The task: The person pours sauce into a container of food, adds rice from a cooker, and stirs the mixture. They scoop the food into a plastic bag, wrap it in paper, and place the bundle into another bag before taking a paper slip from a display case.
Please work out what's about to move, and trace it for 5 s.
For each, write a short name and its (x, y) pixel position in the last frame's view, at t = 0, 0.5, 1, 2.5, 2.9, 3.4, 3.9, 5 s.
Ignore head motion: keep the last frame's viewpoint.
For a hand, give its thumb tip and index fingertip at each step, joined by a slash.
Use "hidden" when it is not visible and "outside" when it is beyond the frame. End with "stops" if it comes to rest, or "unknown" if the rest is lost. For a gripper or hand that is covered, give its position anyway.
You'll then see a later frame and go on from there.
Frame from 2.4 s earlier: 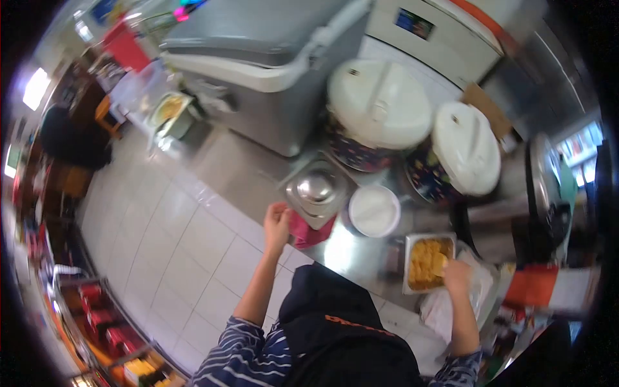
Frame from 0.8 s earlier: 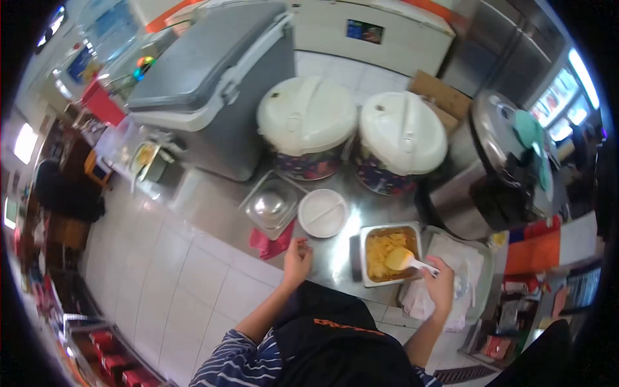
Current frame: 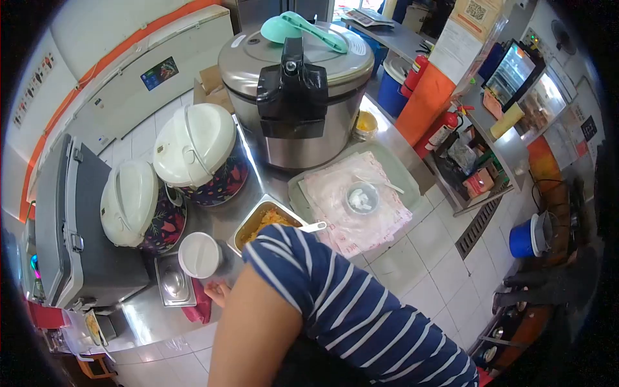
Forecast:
green plastic box lid: hidden hidden hidden hidden (143, 330) (143, 330) (143, 330) (129, 319)
left hand: (218, 282)/(210, 281) (252, 247)/(236, 244) (402, 224)/(406, 222) outside outside unknown
right hand: outside (319, 173)/(303, 172) (378, 138)/(380, 139) (278, 352)/(279, 341) (247, 354)/(248, 349) (197, 351)/(200, 345) (149, 376)/(151, 374) (150, 344)/(146, 341)

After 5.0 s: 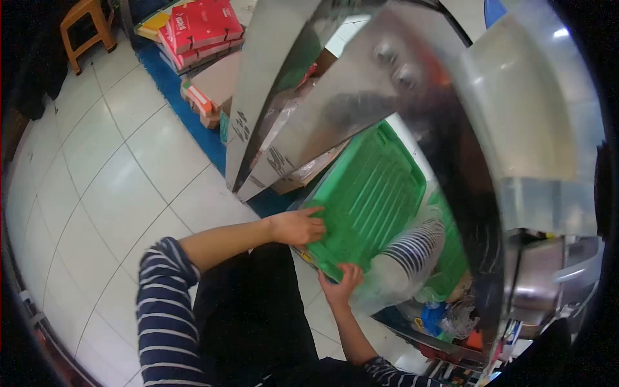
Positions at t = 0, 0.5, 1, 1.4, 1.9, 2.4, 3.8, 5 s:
green plastic box lid: (368, 198) (382, 203) (385, 208) (388, 217) (365, 215) (356, 225) stops
stack of white wrapping paper: hidden hidden hidden hidden (279, 244) (250, 264) outside hidden
clear plastic bag: hidden hidden hidden hidden (279, 244) (250, 266) outside hidden
left hand: (303, 250)/(316, 237) (362, 254)/(370, 233) (363, 249)/(367, 229) (365, 249)/(371, 229) (314, 262)/(327, 247) (232, 259)/(220, 233) outside unknown
right hand: (322, 271)/(337, 266) (329, 211)/(331, 212) (337, 186)/(340, 190) (344, 191)/(342, 193) (260, 309)/(266, 305) (261, 271)/(269, 263) outside/(310, 379) unknown

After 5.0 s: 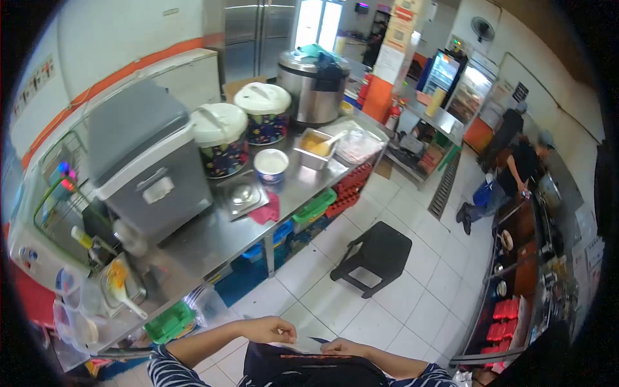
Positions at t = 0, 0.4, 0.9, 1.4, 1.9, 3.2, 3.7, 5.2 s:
stack of white wrapping paper: (308, 345) (358, 248) (371, 176) (384, 153) (404, 147) (407, 133) (401, 124) (411, 120)
clear plastic bag: (308, 345) (358, 248) (371, 177) (383, 153) (404, 147) (407, 133) (401, 125) (411, 120)
left hand: (293, 342)/(293, 342) (322, 252)/(313, 257) (371, 186)/(373, 185) (386, 152)/(383, 157) (403, 140)/(401, 145) (407, 114)/(407, 121) (411, 131)/(406, 133) (420, 137)/(413, 131)
right hand: (322, 354)/(325, 359) (393, 257)/(406, 259) (379, 179)/(373, 193) (397, 150)/(392, 160) (418, 151)/(418, 150) (421, 143)/(419, 143) (411, 127)/(409, 132) (424, 132)/(429, 130)

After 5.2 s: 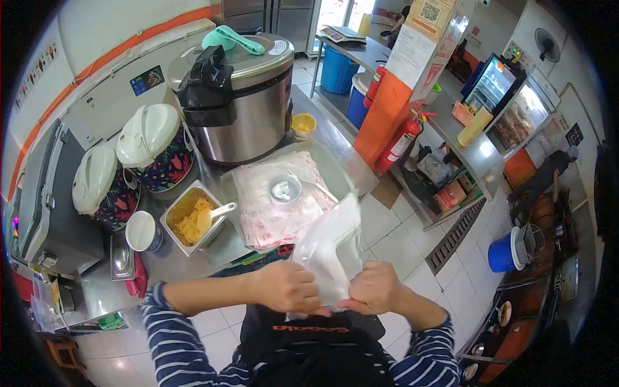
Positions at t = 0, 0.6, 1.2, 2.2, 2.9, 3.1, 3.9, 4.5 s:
stack of white wrapping paper: (329, 253) (276, 263) (211, 301) (242, 279) (230, 262) (216, 268) (221, 274) (347, 267)
clear plastic bag: (329, 253) (280, 258) (213, 297) (247, 276) (230, 260) (212, 266) (146, 263) (141, 265)
left hand: (322, 310)/(300, 300) (274, 285)/(251, 270) (157, 308)/(184, 304) (197, 234)/(200, 235) (199, 211)/(206, 212) (186, 223)/(197, 226) (128, 232)/(147, 239) (149, 290)/(145, 295)
right hand: (338, 306)/(364, 298) (327, 256)/(330, 257) (260, 276)/(246, 279) (297, 276)/(293, 266) (303, 261)/(299, 258) (307, 255)/(303, 247) (281, 280)/(283, 273) (369, 262)/(366, 251)

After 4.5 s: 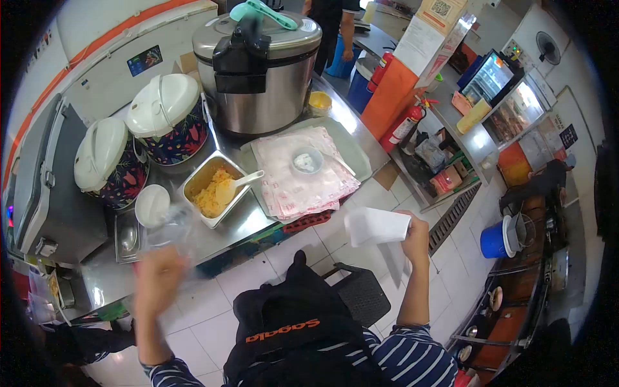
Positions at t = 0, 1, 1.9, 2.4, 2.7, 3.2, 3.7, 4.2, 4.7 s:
stack of white wrapping paper: (379, 230) (417, 150) (411, 151) (414, 151) (412, 153) (421, 158) (429, 153) (360, 125) (324, 115)
clear plastic bag: (174, 235) (304, 160) (314, 146) (314, 144) (312, 141) (320, 131) (315, 132) (335, 139) (312, 178)
small clear plastic cup: (307, 162) (313, 147) (333, 131) (342, 132) (343, 129) (354, 119) (356, 122) hidden hidden
crumpled white tissue: (305, 163) (310, 149) (331, 133) (341, 135) (341, 131) (353, 119) (354, 124) (307, 135) (296, 194)
clean white rice paddle: (331, 152) (331, 152) (352, 148) (358, 151) stops
left hand: (184, 263)/(178, 270) (322, 152)/(301, 142) (348, 140)/(349, 131) (349, 146)/(350, 139) (344, 145)/(342, 143) (355, 133)/(353, 129) (351, 123)/(350, 120) (309, 135)/(302, 125) (290, 187)/(297, 181)
right hand: (398, 225)/(396, 215) (437, 122)/(438, 123) (433, 131)/(434, 133) (435, 132)/(436, 134) (434, 132)/(435, 134) (445, 142)/(446, 143) (455, 142)/(456, 144) (392, 93)/(389, 96) (374, 100)/(367, 105)

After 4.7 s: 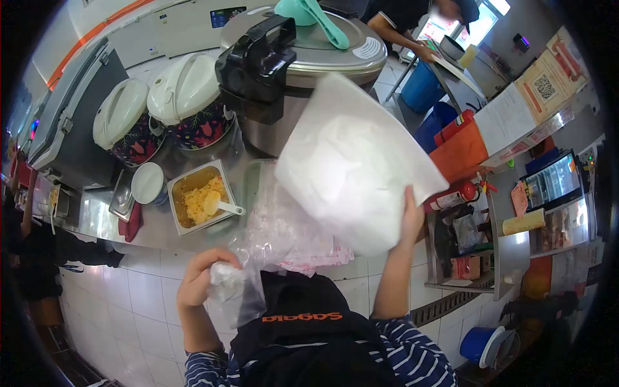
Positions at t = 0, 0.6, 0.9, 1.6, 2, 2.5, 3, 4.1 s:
stack of white wrapping paper: (353, 166) (310, 212) (308, 214) (300, 213) stops
clear plastic bag: (251, 271) (208, 297) (194, 299) (209, 282) (232, 268) (181, 276) (172, 276) (222, 144)
crumpled white tissue: (225, 279) (204, 279) (192, 283) (267, 245) hidden hidden hidden hidden
left hand: (218, 273)/(234, 267) (198, 275)/(210, 270) (186, 280)/(197, 273) (259, 270)/(253, 249) (236, 253)/(233, 247) (140, 229)/(156, 226) (178, 289)/(160, 268) (170, 207)/(163, 193)
right hand: (409, 187)/(400, 185) (328, 240)/(337, 239) (314, 243)/(347, 244) (261, 248)/(266, 234) (394, 143)/(397, 157) (333, 176)/(329, 169) (172, 273)/(168, 263) (261, 145)/(260, 141)

